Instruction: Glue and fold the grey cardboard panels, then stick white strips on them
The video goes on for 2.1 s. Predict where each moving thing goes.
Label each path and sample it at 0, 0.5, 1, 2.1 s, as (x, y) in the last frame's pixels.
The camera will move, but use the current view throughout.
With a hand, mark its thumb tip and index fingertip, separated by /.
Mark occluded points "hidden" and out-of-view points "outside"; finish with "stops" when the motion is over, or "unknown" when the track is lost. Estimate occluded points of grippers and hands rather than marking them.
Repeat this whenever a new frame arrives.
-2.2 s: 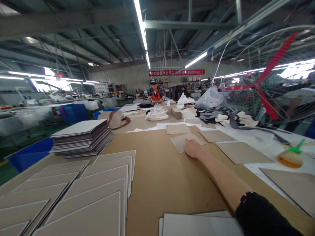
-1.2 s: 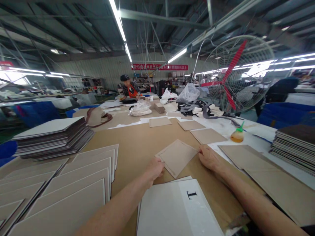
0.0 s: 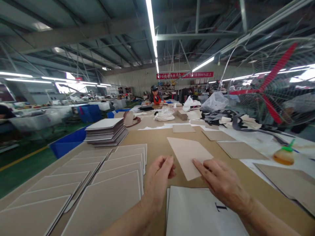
grey cardboard panel: (190, 156) (200, 179) (205, 203) (203, 229)
left hand: (173, 157)/(175, 166) (170, 177)/(167, 187) (170, 194)/(166, 190) (172, 210)/(174, 205)
right hand: (203, 171)/(194, 160) (238, 179)/(230, 162) (237, 190)/(234, 182) (235, 213)/(233, 207)

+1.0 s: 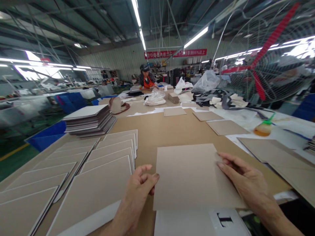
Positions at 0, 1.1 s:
grey cardboard panel: (191, 177) (189, 197)
left hand: (158, 174)/(155, 170) (162, 186)/(164, 182)
right hand: (220, 163)/(218, 156) (217, 181)/(216, 176)

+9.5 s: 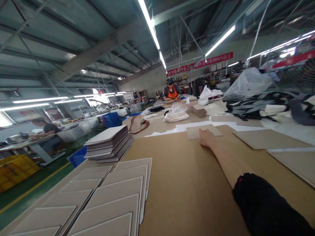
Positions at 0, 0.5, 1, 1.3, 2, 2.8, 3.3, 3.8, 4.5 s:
grey cardboard panel: (203, 131) (217, 171) (239, 206) (235, 205) (230, 201) outside hidden hidden hidden
right hand: (197, 138)/(198, 133) (226, 194)/(214, 171) outside/(297, 206) (296, 224)/(282, 214) (298, 228)/(281, 212) outside unknown

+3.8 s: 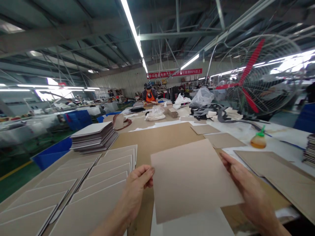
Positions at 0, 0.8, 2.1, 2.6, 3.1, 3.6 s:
grey cardboard panel: (192, 178) (191, 230) (188, 207) (187, 210) stops
left hand: (155, 169)/(153, 177) (156, 215)/(160, 208) (159, 195)/(161, 190) (159, 197)/(161, 191) (159, 199)/(161, 191) (158, 199)/(161, 194)
right hand: (230, 166)/(220, 155) (227, 225)/(223, 212) (209, 193)/(208, 192) (213, 202)/(210, 195) (216, 208)/(213, 197) (216, 206)/(214, 196)

